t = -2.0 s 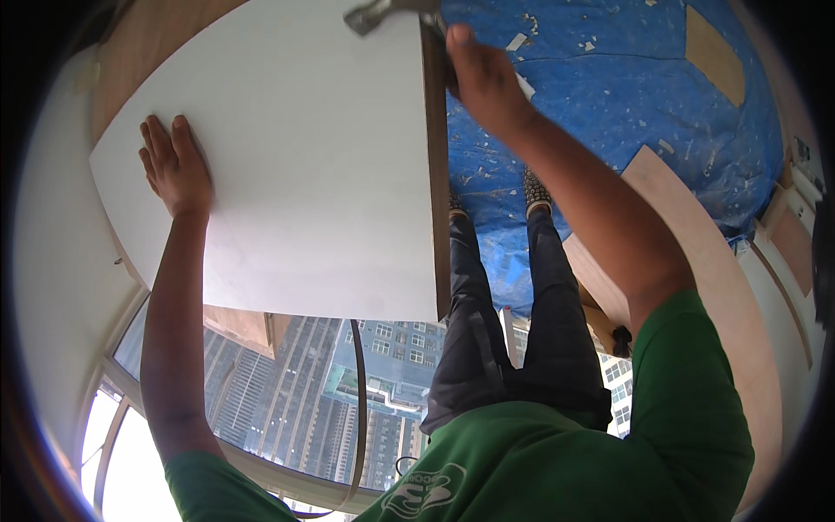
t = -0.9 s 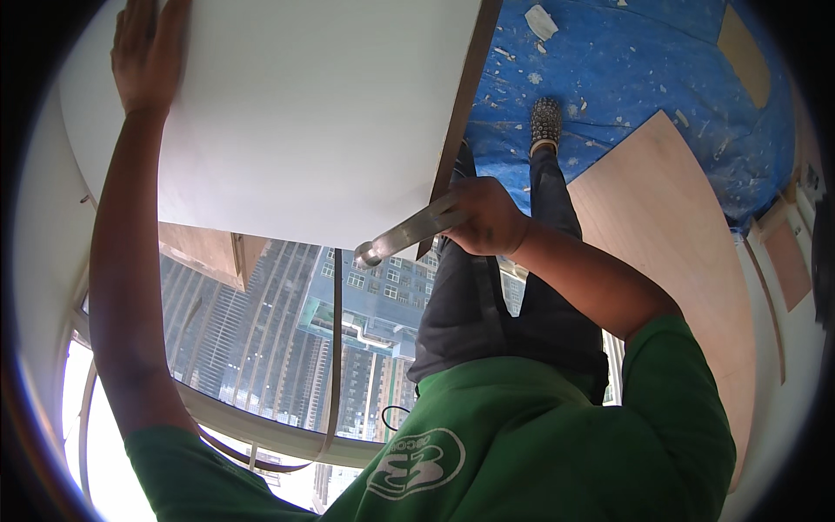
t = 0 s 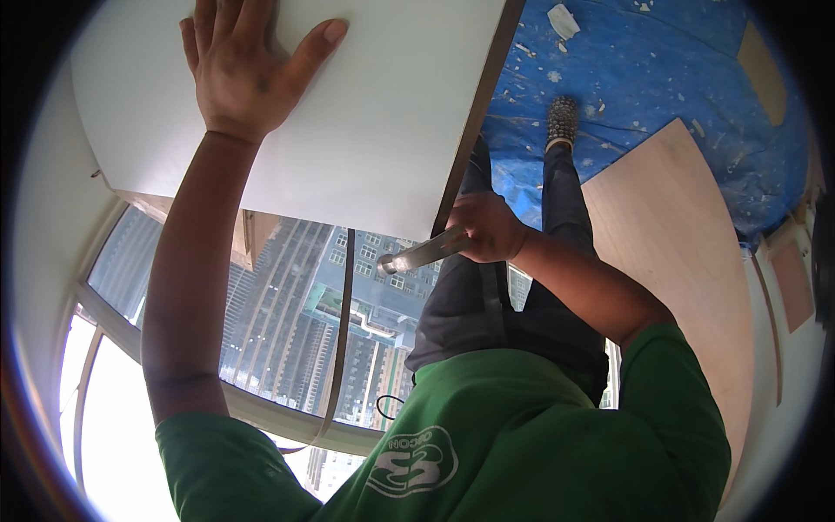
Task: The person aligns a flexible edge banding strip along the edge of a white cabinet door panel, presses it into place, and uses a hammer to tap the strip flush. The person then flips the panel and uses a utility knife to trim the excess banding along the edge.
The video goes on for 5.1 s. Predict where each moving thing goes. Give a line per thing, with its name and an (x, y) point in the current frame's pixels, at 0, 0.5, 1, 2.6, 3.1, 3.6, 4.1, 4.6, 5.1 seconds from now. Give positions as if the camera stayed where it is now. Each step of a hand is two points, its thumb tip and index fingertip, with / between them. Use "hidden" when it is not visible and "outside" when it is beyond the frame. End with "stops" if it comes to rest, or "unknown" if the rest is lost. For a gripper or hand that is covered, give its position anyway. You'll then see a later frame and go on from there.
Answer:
claw hammer with teal grip: (437, 245) (434, 247) (433, 204) (509, 246) (612, 75) (575, 82) (516, 159) (474, 208) (538, 238)
left hand: (343, 24)/outside (322, 21)/outside (326, 28)/outside (317, 24)/outside (310, 12)/outside (309, 13)/outside unknown
right hand: (439, 247)/(452, 234) (441, 256)/(458, 239) (434, 205)/(436, 193) (508, 250)/(525, 238) (598, 73)/(571, 103) (567, 86)/(541, 126) (498, 160)/(493, 193) (464, 220)/(461, 238) (541, 253)/(559, 241)

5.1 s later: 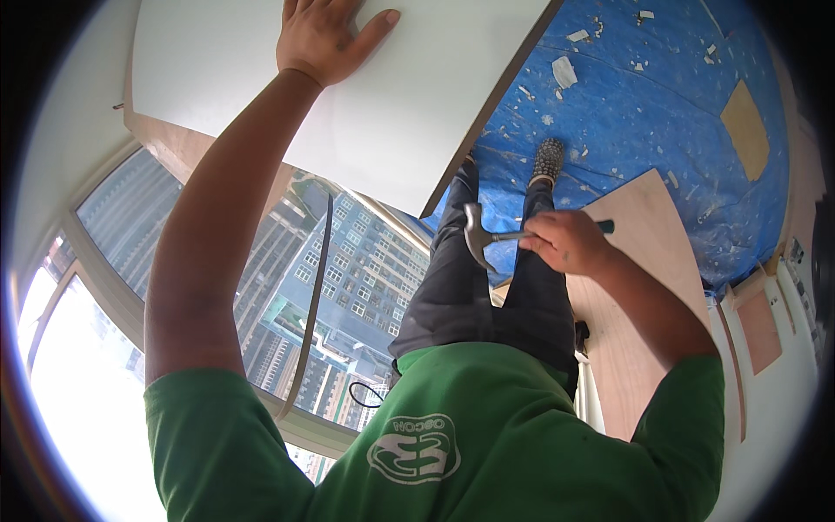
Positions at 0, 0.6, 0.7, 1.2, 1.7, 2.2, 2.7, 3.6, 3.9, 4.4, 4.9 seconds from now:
white and woodgrain cabinet panel: (320, 55) (320, 55) (320, 55) (320, 55) (320, 55) (320, 55) (320, 55) (270, 20) (216, 28) hidden hidden
claw hammer with teal grip: (519, 235) (494, 229) (491, 217) (493, 210) (510, 194) (542, 219) (613, 245) (637, 283) (641, 285) (673, 219) (683, 202)
right hand: (521, 247)/(536, 240) (486, 240)/(512, 223) (483, 237)/(510, 221) (486, 239)/(509, 221) (505, 220)/(530, 202) (532, 238)/(560, 223) (599, 251)/(615, 263) (626, 295)/(636, 304) (629, 295)/(638, 302) (661, 230)/(668, 239) (666, 202)/(665, 221)

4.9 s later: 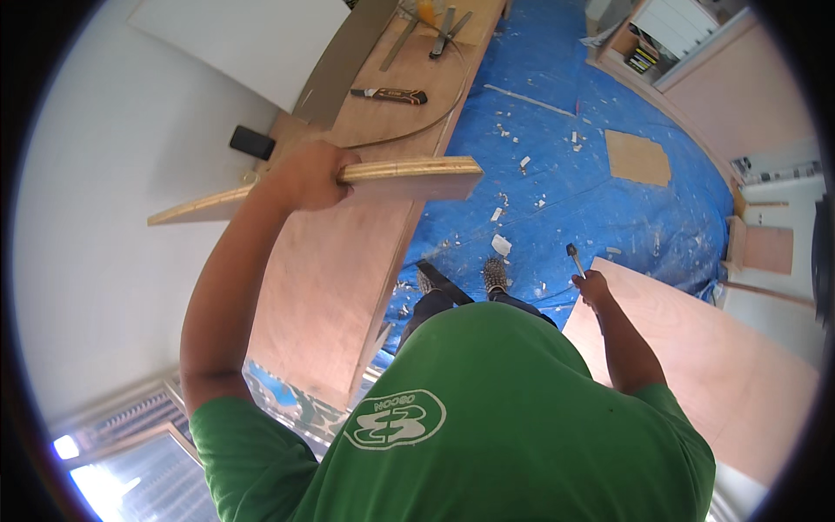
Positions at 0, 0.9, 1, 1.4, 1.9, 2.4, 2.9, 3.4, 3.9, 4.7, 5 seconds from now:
white and woodgrain cabinet panel: (333, 187) (315, 180) (323, 184) (353, 234) (363, 251) (365, 260) (372, 264) (373, 263) (394, 256) stops
claw hammer with teal grip: (581, 269) (485, 202) (493, 204) (494, 217) (469, 224) (479, 249) (486, 255) (508, 228) (458, 196) (494, 204) (484, 191)
left hand: (343, 194)/(350, 174) (281, 187)/(242, 181) (279, 182)/(239, 180) (302, 194)/(274, 207) (320, 205)/(305, 214) (343, 210)/(326, 209) (376, 215)/(367, 188) (384, 224)/(359, 205) (381, 222)/(360, 200) (427, 174)/(426, 157) (423, 169)/(418, 148)
right hand: (572, 278)/(579, 287) (459, 195)/(468, 186) (462, 189)/(472, 185) (462, 230)/(486, 242) (443, 234)/(465, 249) (458, 255)/(473, 272) (474, 254)/(483, 258) (513, 236)/(506, 257) (465, 196)/(464, 218) (501, 204)/(477, 205) (484, 194)/(471, 193)

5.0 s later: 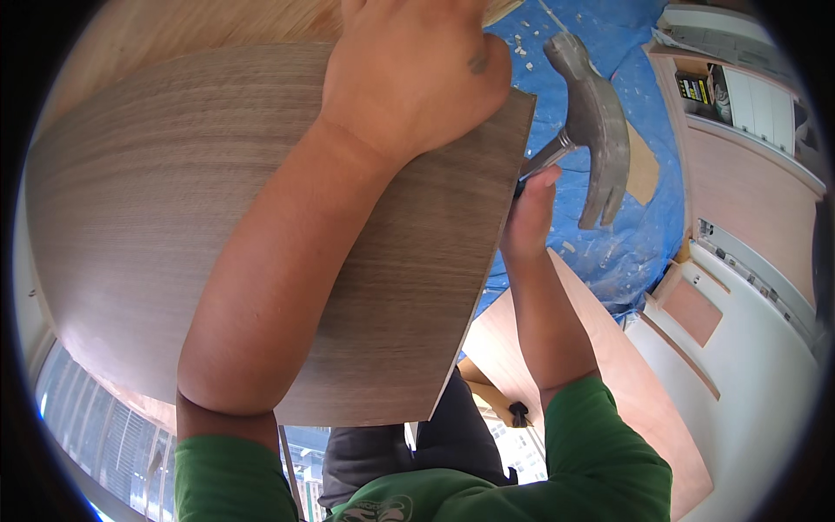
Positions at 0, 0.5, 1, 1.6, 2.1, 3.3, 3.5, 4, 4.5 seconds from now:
claw hammer with teal grip: (548, 157) (554, 105) (523, 35) (532, 97) (529, 88) (521, 114) (512, 165) (542, 76) (535, 41)
left hand: (477, 30)/outside (474, 29)/outside (457, 20)/outside (446, 7)/outside (448, 18)/outside (457, 8)/outside (456, 10)/outside (454, 1)/outside (455, 2)/outside
right hand: (557, 170)/(504, 135) (553, 115)/(505, 114) (550, 50)/(492, 82) (550, 94)/(500, 114) (555, 79)/(484, 107) (511, 111)/(498, 101) (479, 176)/(489, 149) (538, 72)/(506, 78) (554, 37)/(490, 74)

